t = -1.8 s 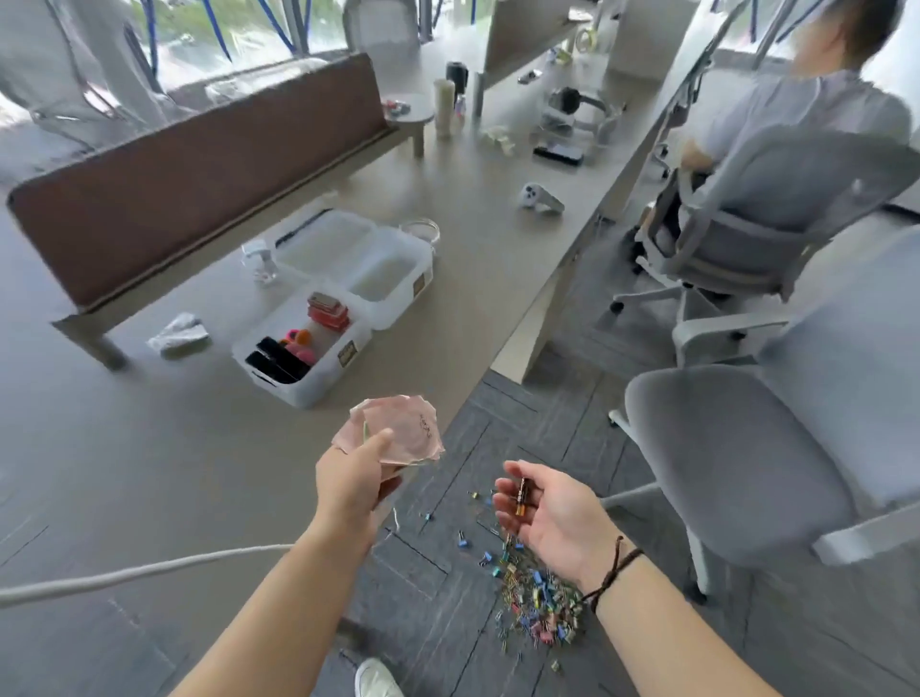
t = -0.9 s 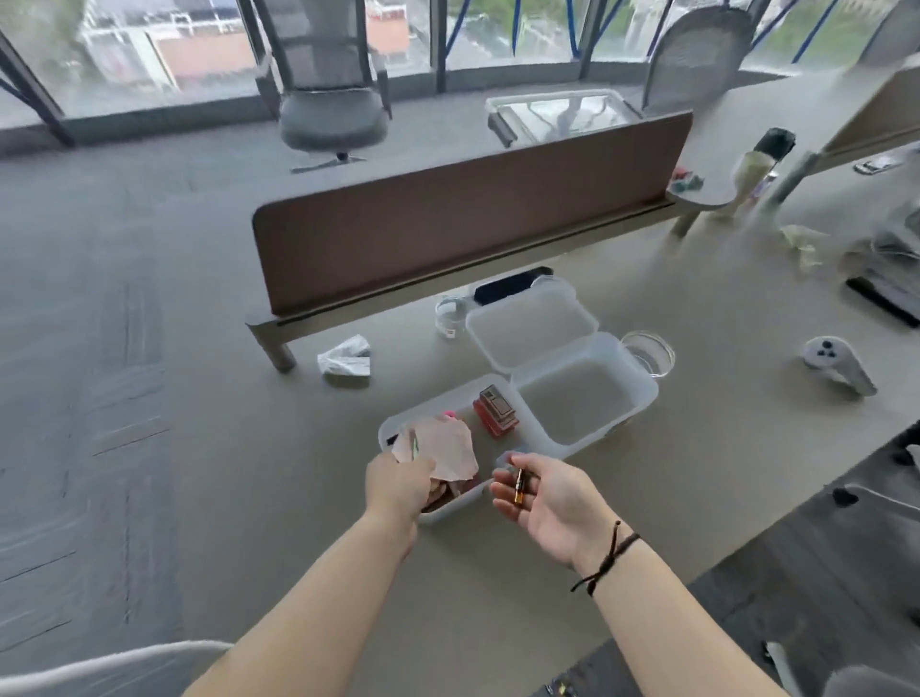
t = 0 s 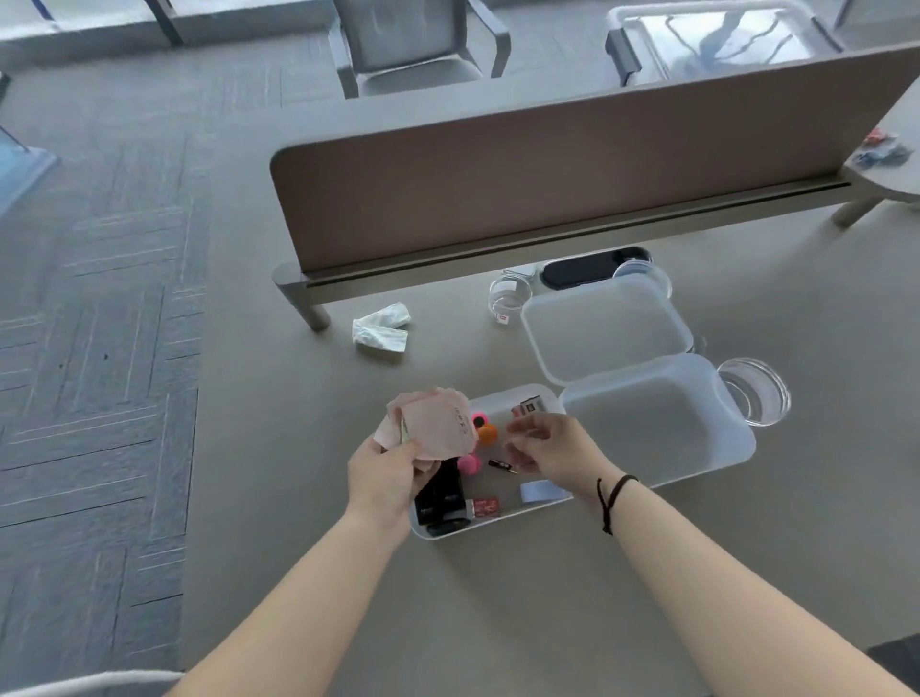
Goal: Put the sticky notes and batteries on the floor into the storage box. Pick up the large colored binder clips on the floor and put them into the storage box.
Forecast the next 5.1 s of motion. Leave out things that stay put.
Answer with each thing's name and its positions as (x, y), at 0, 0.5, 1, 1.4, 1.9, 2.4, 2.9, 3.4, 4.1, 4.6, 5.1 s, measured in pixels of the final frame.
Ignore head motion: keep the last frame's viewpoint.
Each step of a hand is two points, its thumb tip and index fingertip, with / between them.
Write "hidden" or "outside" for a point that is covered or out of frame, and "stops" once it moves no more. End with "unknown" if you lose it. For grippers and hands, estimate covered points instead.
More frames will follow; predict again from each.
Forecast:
stack of pink sticky notes: (433, 424) (502, 446) (503, 449) (500, 448) (500, 448) (500, 448) hidden hidden hidden hidden hidden
left hand: (428, 455)/(426, 428) (488, 477)/(487, 461) (459, 470)/(457, 440) (432, 496)/(439, 477) (410, 543)/(423, 537) outside outside outside outside outside outside
right hand: (521, 442)/(510, 438) (576, 438)/(569, 430) (560, 459)/(548, 453) (558, 484)/(551, 485) (523, 557)/(522, 559) outside outside outside outside outside outside

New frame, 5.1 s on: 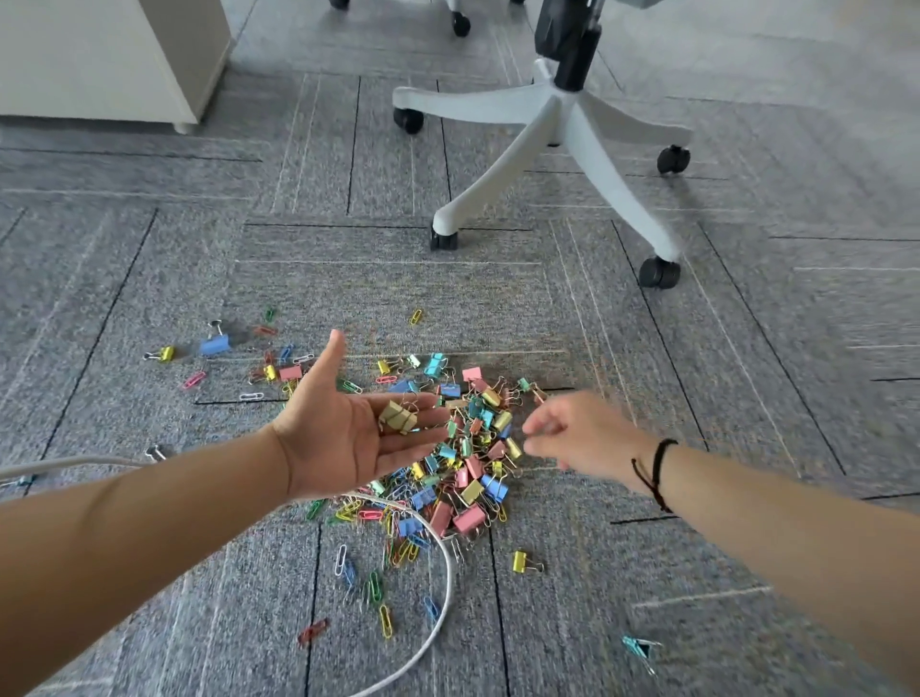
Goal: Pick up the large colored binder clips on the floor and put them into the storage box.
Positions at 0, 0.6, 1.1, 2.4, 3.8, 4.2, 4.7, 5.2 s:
bunch of pink, blue and yellow binder clips: (397, 417) (396, 449) (401, 452) (383, 448) (362, 467) (384, 469) (370, 462) (361, 455)
left hand: (346, 327)/(435, 407) (360, 354)/(424, 430) (370, 347)/(440, 430) (343, 349)/(414, 417) (336, 364)/(395, 430) (351, 366)/(416, 430) (351, 376)/(405, 437) (336, 366)/(394, 427)
right hand: (527, 446)/(525, 436) (475, 452)/(486, 463) (403, 444)/(405, 446) (478, 484)/(445, 466) (443, 513)/(449, 506) (387, 431)/(400, 395) (488, 414)/(486, 406) (470, 474)/(473, 442)

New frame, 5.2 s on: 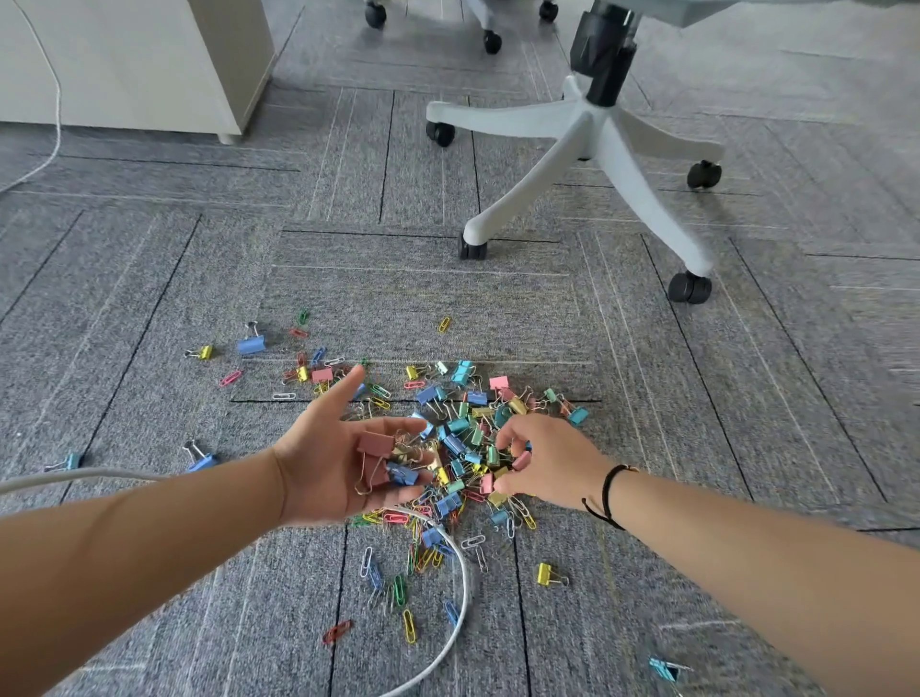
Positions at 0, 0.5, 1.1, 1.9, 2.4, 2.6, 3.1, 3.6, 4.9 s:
bunch of pink, blue and yellow binder clips: (391, 457) (391, 451) (392, 457) (403, 464) (419, 471) (421, 472) (393, 488) (391, 448) (394, 445)
bunch of teal and blue binder clips: hidden hidden hidden hidden hidden hidden (505, 422) (505, 422) (535, 423)
left hand: (370, 368)/(423, 431) (371, 364)/(426, 426) (374, 369)/(425, 434) (390, 373)/(437, 441) (400, 375)/(454, 449) (400, 372)/(459, 453) (418, 430)/(443, 473) (407, 414)/(424, 430) (403, 398)/(431, 423)
right hand: (496, 482)/(499, 450) (540, 493)/(538, 450) (490, 494)/(504, 470) (535, 492)/(534, 487) (503, 435)/(490, 447) (458, 363)/(428, 405) (534, 352)/(512, 385) (529, 429)/(540, 407) (520, 404)/(525, 395)

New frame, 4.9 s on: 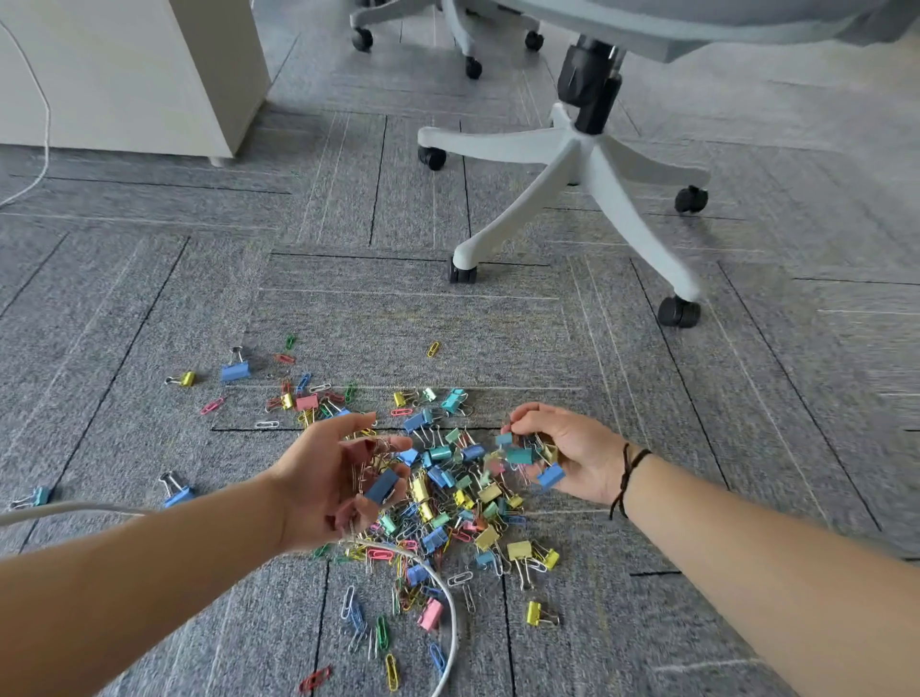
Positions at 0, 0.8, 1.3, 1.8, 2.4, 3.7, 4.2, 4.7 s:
bunch of pink, blue and yellow binder clips: (377, 481) (410, 340) hidden hidden hidden hidden hidden hidden
bunch of teal and blue binder clips: (523, 457) (654, 204) hidden hidden hidden hidden hidden hidden
left hand: (387, 430)/(417, 455) (409, 296)/(464, 297) unknown
right hand: (509, 434)/(514, 425) (596, 197)/(556, 228) unknown

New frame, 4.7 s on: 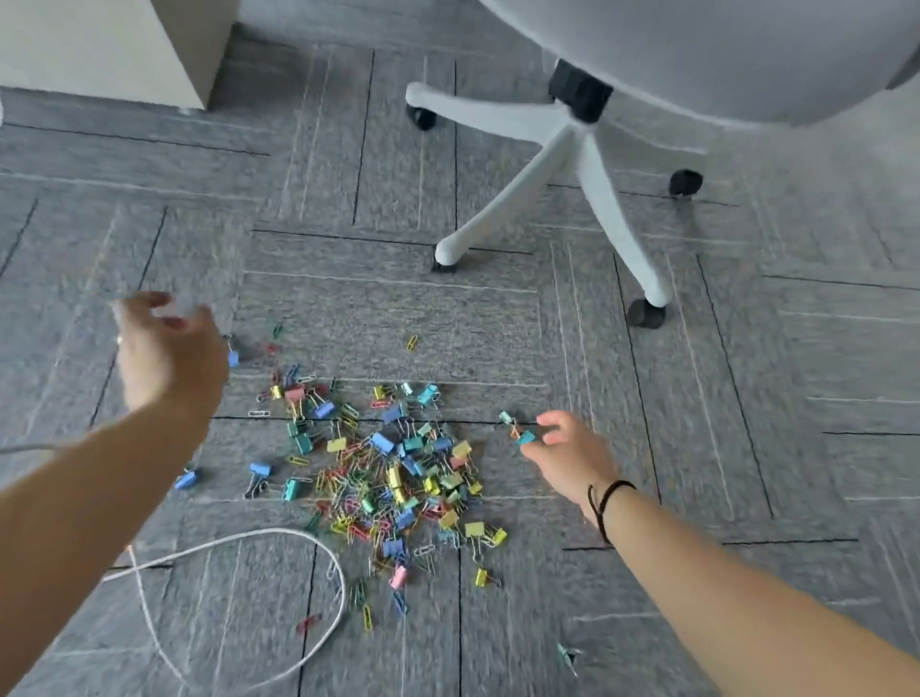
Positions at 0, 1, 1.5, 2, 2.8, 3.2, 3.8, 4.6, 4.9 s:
bunch of teal, blue, yellow and pink binder clips: (427, 394) (425, 393) (423, 395) (410, 412) (390, 439) (356, 444) (379, 451) (348, 429) (348, 429)
left hand: (192, 309)/(164, 294) (410, 387)/(446, 367) (428, 404)/(437, 386) (404, 424)/(382, 430) (397, 440)/(390, 435) (373, 392)/(380, 428) (386, 380)/(420, 431) (359, 394)/(384, 408) (356, 390)/(381, 406)
right hand: (521, 443)/(534, 423) (517, 438)/(518, 410) (484, 434)/(492, 441) (462, 422)/(476, 446) (471, 424)/(461, 436) (443, 427)/(464, 455) (392, 366)/(379, 402) (428, 502)/(434, 431) (404, 480)/(428, 432)

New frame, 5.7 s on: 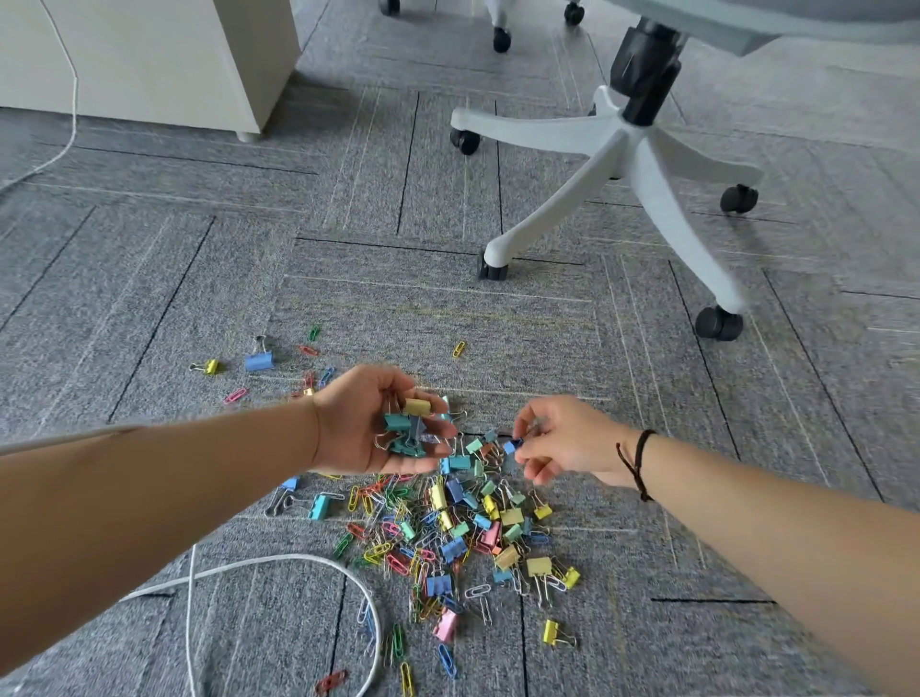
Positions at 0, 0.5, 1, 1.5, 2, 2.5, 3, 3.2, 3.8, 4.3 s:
bunch of teal, blue, yellow and pink binder clips: (407, 428) (394, 449) (389, 437) (380, 437) (378, 437) (386, 439) (377, 428) (376, 420) (379, 432) (388, 437)
blue binder clip: hidden hidden hidden hidden hidden (483, 491) (483, 491) (483, 491) (481, 458) (480, 432)
left hand: (417, 394)/(444, 415) (436, 401)/(455, 440) (417, 396)/(436, 429) (406, 396)/(420, 425) (404, 398)/(413, 425) (409, 404)/(431, 434) (413, 390)/(425, 422) (409, 385)/(412, 411) (405, 393)/(415, 425) (413, 395)/(431, 429)
right hand: (524, 460)/(518, 445) (419, 436)/(396, 417) (488, 482)/(496, 434) (440, 511)/(437, 452) (464, 480)/(454, 461) (455, 415)/(458, 402) (410, 416)/(413, 397) (470, 367)/(468, 368) (481, 484)/(507, 488) (472, 421)/(478, 425)

